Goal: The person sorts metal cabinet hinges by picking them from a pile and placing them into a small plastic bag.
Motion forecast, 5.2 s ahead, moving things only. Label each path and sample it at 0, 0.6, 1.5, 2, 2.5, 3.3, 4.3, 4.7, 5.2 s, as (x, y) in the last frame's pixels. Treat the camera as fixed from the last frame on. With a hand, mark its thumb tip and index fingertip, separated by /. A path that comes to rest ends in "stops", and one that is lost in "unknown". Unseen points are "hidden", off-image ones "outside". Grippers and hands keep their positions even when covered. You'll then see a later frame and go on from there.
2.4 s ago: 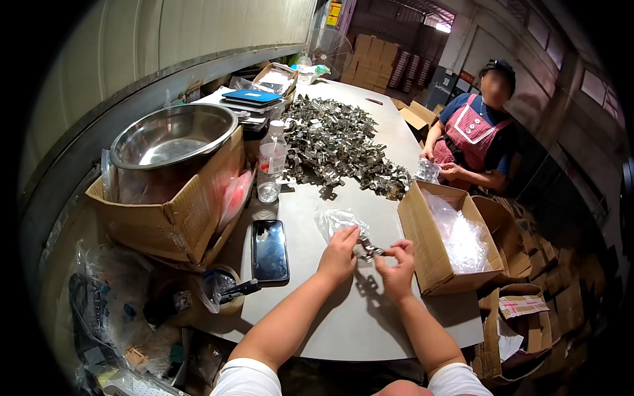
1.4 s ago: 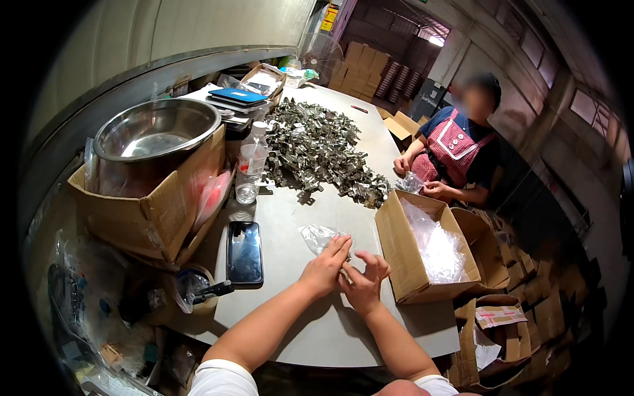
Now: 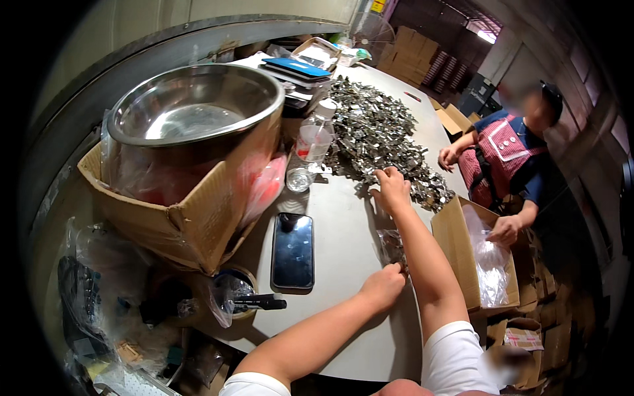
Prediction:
small clear zip bag: (391, 247) (375, 237) (373, 235) (374, 238) (378, 243) (375, 252) (404, 294) (406, 302) (408, 282)
bunch of metal cabinet hinges: (392, 249) (375, 233) (372, 230) (373, 234) (372, 239) (369, 236) hidden hidden hidden
bunch of metal cabinet hinges: (381, 183) (416, 259) (405, 267) (397, 260) (393, 245) (378, 261) hidden hidden hidden
left hand: (394, 285)/(400, 279) (377, 265)/(378, 263) (383, 264)/(396, 240) (387, 268)/(407, 242) (398, 284)/(408, 257) (355, 245)/(366, 218) (399, 268)/(401, 268) (404, 272)/(404, 273) (398, 252)/(390, 255)
right hand: (375, 191)/(376, 177) (424, 241)/(417, 244) (413, 285)/(408, 283) (398, 266)/(394, 261) (395, 265)/(397, 260) (386, 268)/(382, 257) (410, 276)/(419, 275) (416, 280)/(422, 281) (430, 277)/(436, 277)

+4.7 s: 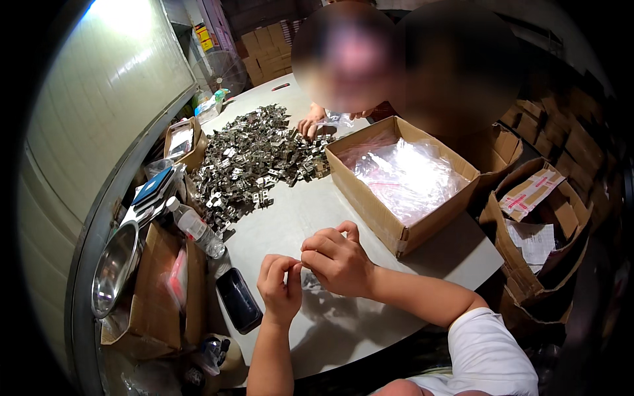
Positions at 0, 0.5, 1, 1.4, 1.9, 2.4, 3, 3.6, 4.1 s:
small clear zip bag: (315, 284) (290, 273) (292, 266) (335, 290) (473, 136) hidden hidden hidden hidden
small clear zip bag: hidden hidden hidden hidden hidden (393, 169) (327, 239) (317, 241) (315, 246)
small clear zip bag: hidden hidden hidden hidden hidden hidden (310, 251) (319, 310) (308, 291)
left hand: (296, 262)/(294, 264) (256, 262)/(258, 266) (244, 256)/(251, 261) (303, 270)/(306, 268) (297, 248)/(295, 243) (309, 251)/(305, 245) (302, 241)/(308, 246) (324, 259)/(336, 266) (316, 254)/(324, 255)
right hand: (309, 261)/(308, 260) (316, 251)/(317, 248) (327, 190)/(349, 185) (335, 276)/(335, 258) (417, 142)/(422, 134) (390, 153)/(383, 148) (325, 247)/(326, 249) (327, 241)/(328, 239) (326, 252)/(325, 249)

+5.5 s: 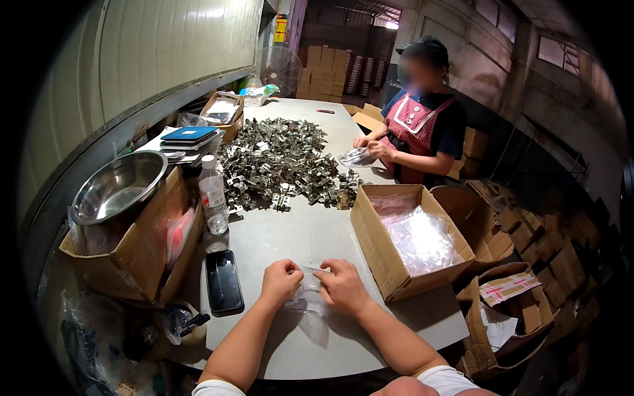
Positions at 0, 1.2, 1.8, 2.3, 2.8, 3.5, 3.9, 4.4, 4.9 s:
small clear zip bag: (309, 277) (314, 263) (284, 238) (287, 242) (288, 241) (278, 249) (286, 249) (291, 255) (296, 253)
bunch of metal cabinet hinges: hidden hidden hidden (308, 200) (301, 200) (312, 262) (318, 265) stops
left hand: (298, 273)/(299, 275) (299, 279)/(307, 271) (283, 268)/(286, 253) (298, 267)/(302, 259) (296, 264)/(299, 255) (305, 270)/(305, 244) (303, 278)/(309, 254) (309, 274)/(319, 249) (314, 281)/(320, 249)
right hand: (322, 284)/(318, 274) (335, 279)/(329, 274) (332, 277)/(330, 263) (302, 204)/(308, 208) (308, 209)/(308, 203) (326, 273)/(320, 269) (333, 272)/(326, 271) (333, 267)/(328, 262) (329, 274)/(322, 270)

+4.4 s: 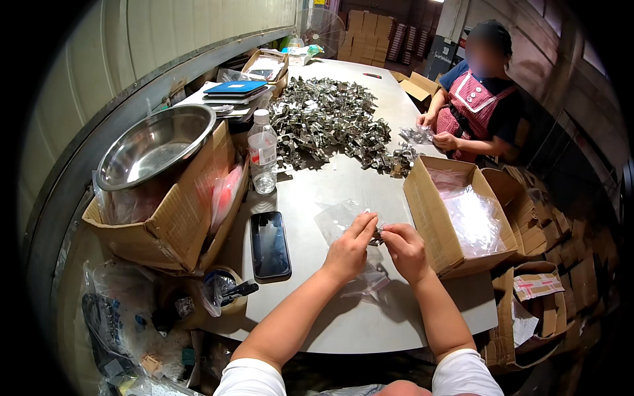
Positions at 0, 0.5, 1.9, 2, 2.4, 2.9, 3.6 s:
small clear zip bag: (344, 222) (350, 220) (342, 229) (346, 224) (345, 222) (354, 213) (347, 227)
bunch of metal cabinet hinges: (376, 237) (375, 238) (345, 227) (352, 222) (348, 222) (355, 205) (348, 229)
left hand: (361, 243)/(375, 218) (364, 251)/(375, 218) (371, 256)/(383, 226) (374, 257)/(386, 226) (364, 255)/(378, 237) (367, 251)/(374, 227) (365, 260)/(378, 232)
right hand: (387, 239)/(384, 233) (382, 245)/(377, 241) (372, 247)/(372, 236) (374, 246)/(375, 233) (375, 243)/(377, 234) (373, 241)/(379, 234) (373, 236)/(378, 228)

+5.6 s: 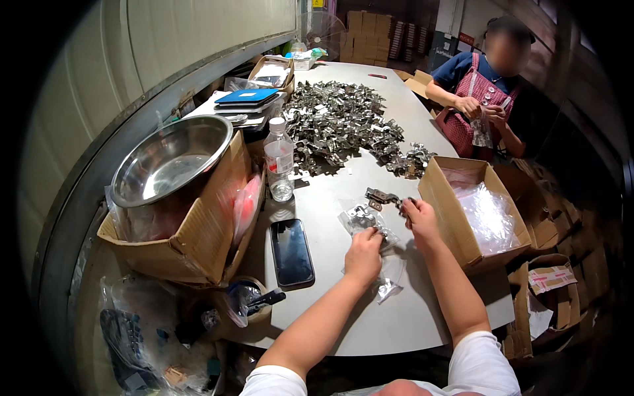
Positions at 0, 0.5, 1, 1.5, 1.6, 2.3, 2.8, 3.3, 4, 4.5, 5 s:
small clear zip bag: (365, 224) (367, 227) (370, 222) (375, 224) (377, 223) (378, 220) (380, 221) (385, 228) (392, 235) (393, 235) (395, 251)
bunch of metal cabinet hinges: (362, 219) (362, 223) (366, 219) (374, 220) (375, 219) hidden hidden hidden hidden hidden hidden
bunch of metal cabinet hinges: (384, 199) (395, 243) (395, 237) (390, 239) (390, 238) hidden hidden hidden hidden hidden hidden
left hand: (375, 246)/(379, 236) (373, 249)/(385, 223) (379, 257)/(393, 232) (386, 264)/(393, 240) (382, 260)/(387, 237) (384, 260)/(395, 240) (384, 265)/(396, 242) (368, 242)/(371, 241) (380, 249)/(382, 245) (384, 245)/(387, 242) (390, 246)/(390, 246)
right hand: (402, 204)/(404, 213) (402, 235)/(399, 241) (392, 250)/(387, 244) (386, 257)/(384, 247) (387, 257)/(385, 248) (389, 251)/(392, 243) (393, 243)/(391, 241) (398, 245)/(402, 243) (392, 249)/(393, 247) (396, 251)/(400, 244) (403, 249)/(405, 247)

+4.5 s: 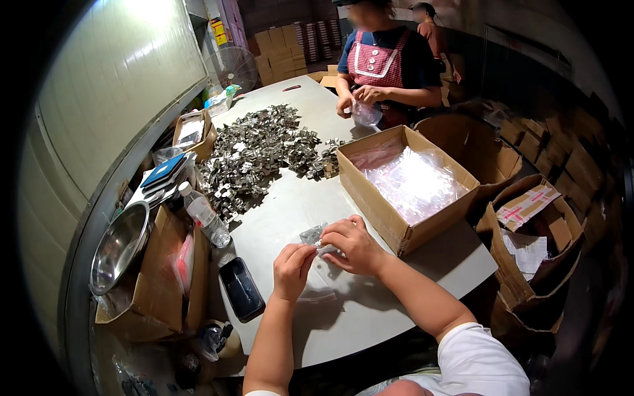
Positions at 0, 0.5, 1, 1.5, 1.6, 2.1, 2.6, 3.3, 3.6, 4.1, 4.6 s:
small clear zip bag: (317, 240) (320, 255) (311, 251) (315, 251) (332, 248) (478, 159) hidden hidden hidden hidden hidden
small clear zip bag: (316, 290) (316, 290) (316, 290) (316, 290) (316, 290) (320, 273) (331, 233) (320, 246) (308, 244) stops
left hand: (314, 252)/(313, 249) (315, 252)/(313, 252) (283, 241)/(282, 245) (276, 241)/(277, 240) (275, 241)/(277, 237) (314, 249)/(308, 236) (303, 241)/(288, 237) (318, 248)/(321, 252) (317, 246)/(320, 250) (310, 247)/(305, 250) (317, 247)/(312, 246)
right hand: (327, 253)/(327, 246) (327, 251)/(327, 248) (340, 235)/(340, 232) (341, 228)/(346, 225) (353, 210)/(356, 213) (438, 150)/(439, 147) (339, 231)/(342, 215) (338, 233)/(344, 221) (325, 253)/(324, 242) (329, 251)/(325, 249) (333, 247)/(326, 243)

